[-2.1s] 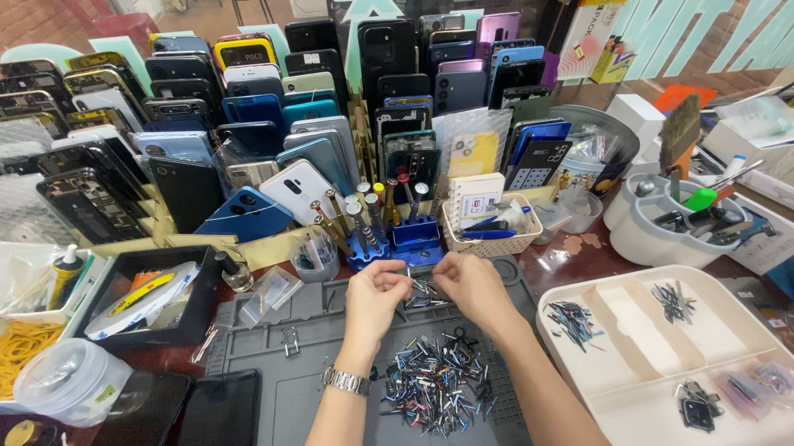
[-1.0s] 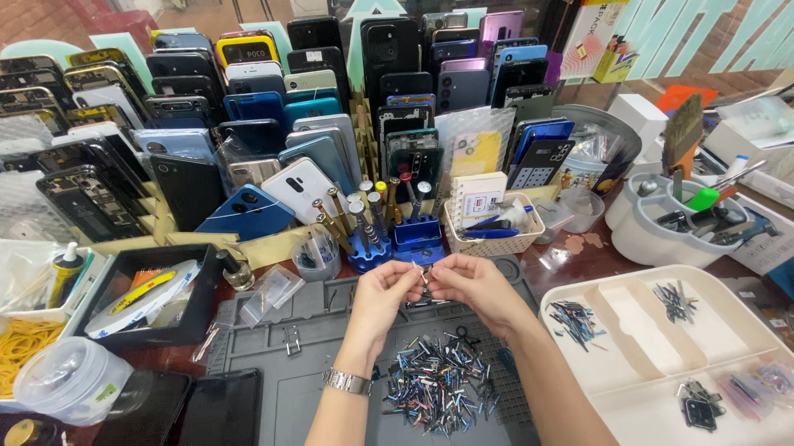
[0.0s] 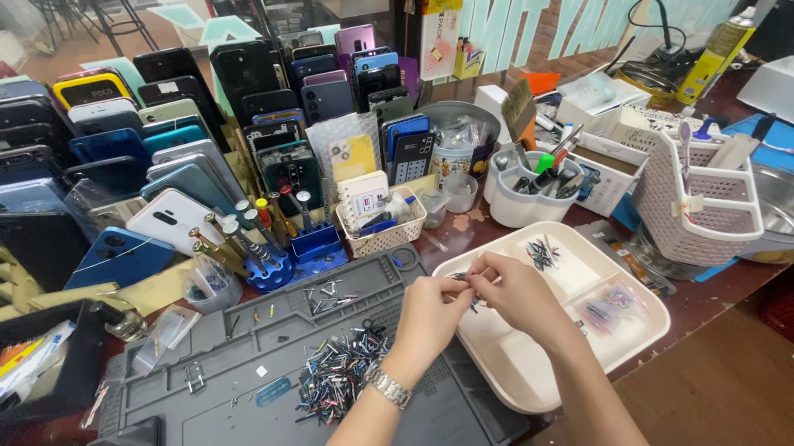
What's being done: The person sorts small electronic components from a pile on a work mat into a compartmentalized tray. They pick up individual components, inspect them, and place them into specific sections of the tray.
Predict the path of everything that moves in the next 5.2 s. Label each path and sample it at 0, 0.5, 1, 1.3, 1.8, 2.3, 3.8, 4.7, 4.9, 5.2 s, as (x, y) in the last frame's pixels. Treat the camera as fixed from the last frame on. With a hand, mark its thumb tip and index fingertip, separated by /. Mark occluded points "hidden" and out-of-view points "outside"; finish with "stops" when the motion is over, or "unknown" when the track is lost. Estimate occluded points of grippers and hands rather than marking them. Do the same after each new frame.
bunch of small phone buttons: hidden hidden hidden hidden hidden (322, 277) (321, 275) (502, 268) (537, 250) (541, 247)
left hand: (473, 288)/(468, 284) (383, 277)/(382, 275) (299, 280)/(301, 278) (297, 276)/(300, 277) (310, 280)/(312, 278) (319, 283)/(321, 277) (314, 281)/(315, 277) (496, 272)/(497, 270) (530, 261)/(532, 258) (532, 256)/(532, 254)
right hand: (474, 279)/(475, 281) (411, 279)/(414, 265) (329, 286)/(345, 272) (335, 283)/(340, 279) (337, 282)/(346, 280) (328, 271)/(328, 276) (326, 270)/(322, 264) (513, 256)/(507, 253) (555, 245)/(552, 241) (555, 239)/(552, 236)

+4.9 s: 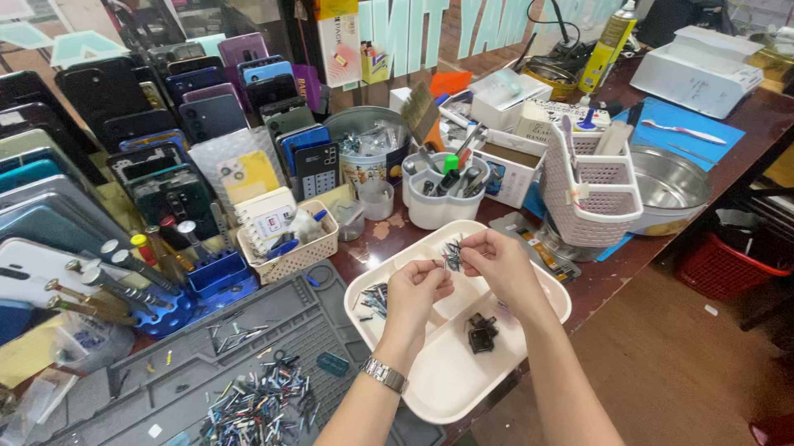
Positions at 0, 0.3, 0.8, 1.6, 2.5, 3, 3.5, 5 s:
left hand: (441, 270)/(444, 266) (446, 264)/(448, 260) (437, 259)/(445, 259) (359, 280)/(366, 278) (188, 317)/(198, 314) (192, 316)/(203, 311) (220, 341)/(212, 339) (195, 312)/(202, 301)
right hand: (463, 251)/(462, 247) (467, 243)/(465, 240) (454, 243)/(447, 243) (396, 273)/(397, 270) (233, 335)/(243, 327) (243, 321)/(254, 316) (249, 326)/(253, 312) (214, 309)/(218, 306)

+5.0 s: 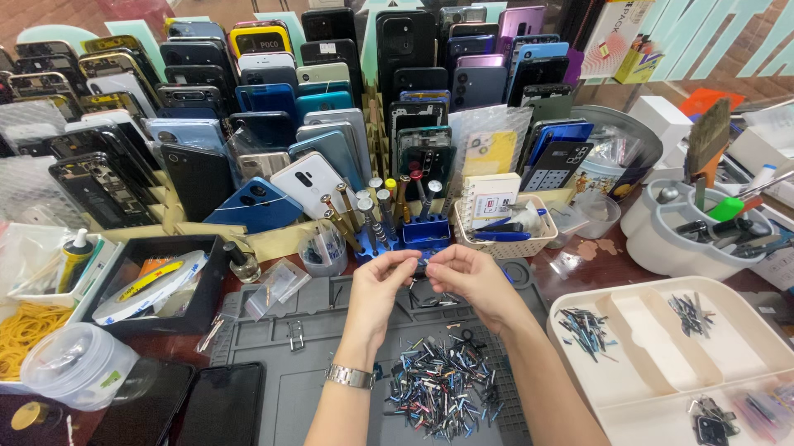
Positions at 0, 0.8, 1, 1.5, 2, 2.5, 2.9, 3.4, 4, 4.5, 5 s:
bunch of small phone buttons: (423, 260) (475, 275) (538, 303) (606, 326) hidden hidden hidden hidden hidden hidden hidden
left hand: (414, 263)/(418, 255) (469, 281)/(470, 273) (533, 307)/(532, 300) (597, 328)/(592, 322) (461, 281)/(456, 279) (433, 290)/(426, 281) (432, 292)/(425, 283) (428, 295)/(424, 295) (430, 275)/(431, 271) (429, 266)/(435, 262) (423, 264)/(429, 259)
right hand: (432, 267)/(430, 265) (478, 288)/(482, 284) (545, 317)/(555, 312) (624, 327)/(614, 318) (496, 303)/(494, 287) (445, 304)/(458, 295) (442, 302)/(455, 293) (441, 297)/(449, 292) (441, 277)/(444, 279) (443, 267)/(436, 271) (449, 272)/(440, 264)

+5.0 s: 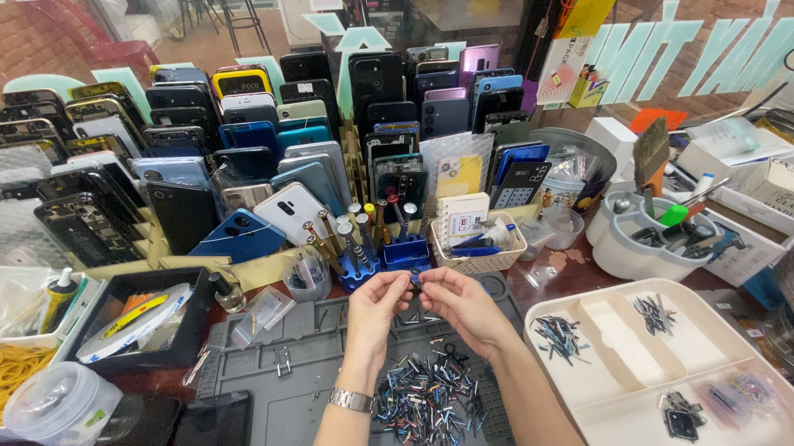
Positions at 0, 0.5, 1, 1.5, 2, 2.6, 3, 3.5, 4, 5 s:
crumpled white tissue: (499, 233) (499, 233) (499, 233) (543, 232) hidden hidden hidden hidden hidden hidden
bunch of small phone buttons: (416, 281) (510, 301) hidden hidden hidden hidden hidden hidden hidden hidden
left hand: (404, 279)/(410, 275) (504, 309)/(508, 301) (521, 295)/(520, 289) (529, 268)/(526, 256) (568, 293)/(563, 284) (567, 296)/(563, 298) stops
right hand: (429, 285)/(421, 278) (518, 307)/(521, 298) (532, 264)/(538, 255) (562, 233)/(561, 230) (616, 309)/(608, 296) (608, 342)/(592, 331) (612, 314)/(600, 306) (648, 369)/(648, 367) (596, 304)/(591, 297) (642, 348)/(644, 352)

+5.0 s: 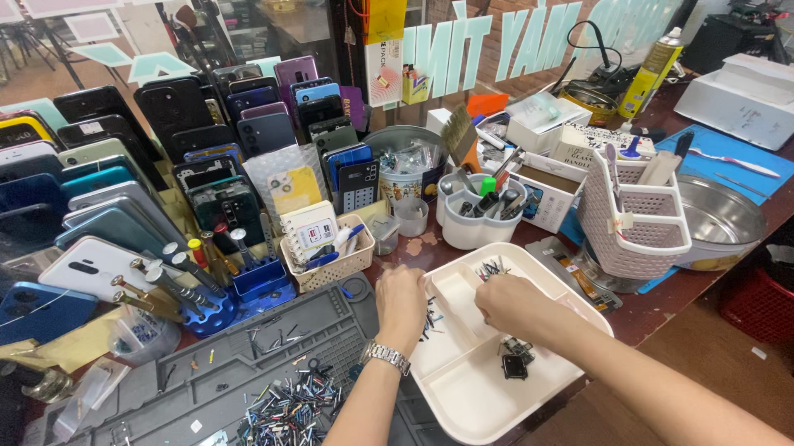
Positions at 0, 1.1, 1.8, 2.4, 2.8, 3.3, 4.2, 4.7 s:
left hand: (422, 278)/(424, 284) (321, 287)/(331, 282) (245, 340)/(242, 338) (269, 344)/(265, 337) (273, 344)/(271, 337) (268, 330)/(269, 326) (242, 322)/(246, 326) (245, 324)/(248, 329)
right hand: (492, 312)/(495, 315) (356, 242)/(361, 239) (322, 305)/(333, 278) (307, 330)/(313, 322) (312, 340)/(314, 326) (282, 331)/(297, 322) (276, 349)/(278, 341) (282, 351)/(285, 343)

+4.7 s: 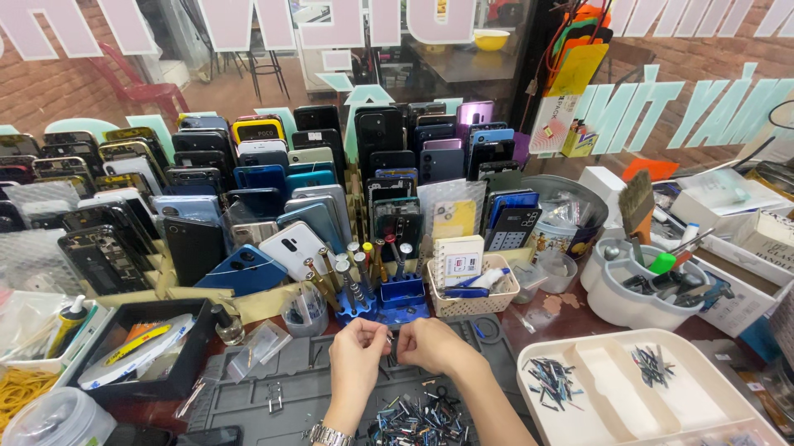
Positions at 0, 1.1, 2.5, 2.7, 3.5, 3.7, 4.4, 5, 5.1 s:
bunch of small phone buttons: (390, 337) (402, 330) (401, 326) (402, 324) (560, 370) hidden hidden hidden hidden
left hand: (384, 326)/(383, 331) (398, 326)/(403, 325) (393, 323)/(399, 318) (394, 323)/(400, 317) (547, 366)/(551, 362) (523, 359)/(525, 355) (374, 332)/(377, 328) (383, 340)/(387, 337) (382, 340)/(385, 336)
right hand: (404, 361)/(408, 354) (408, 325)/(407, 323) (407, 335)/(408, 319) (407, 332)/(409, 321) (577, 383)/(576, 373) (568, 356)/(568, 345) (418, 331)/(411, 331) (415, 347)/(413, 331) (414, 349)/(415, 339)

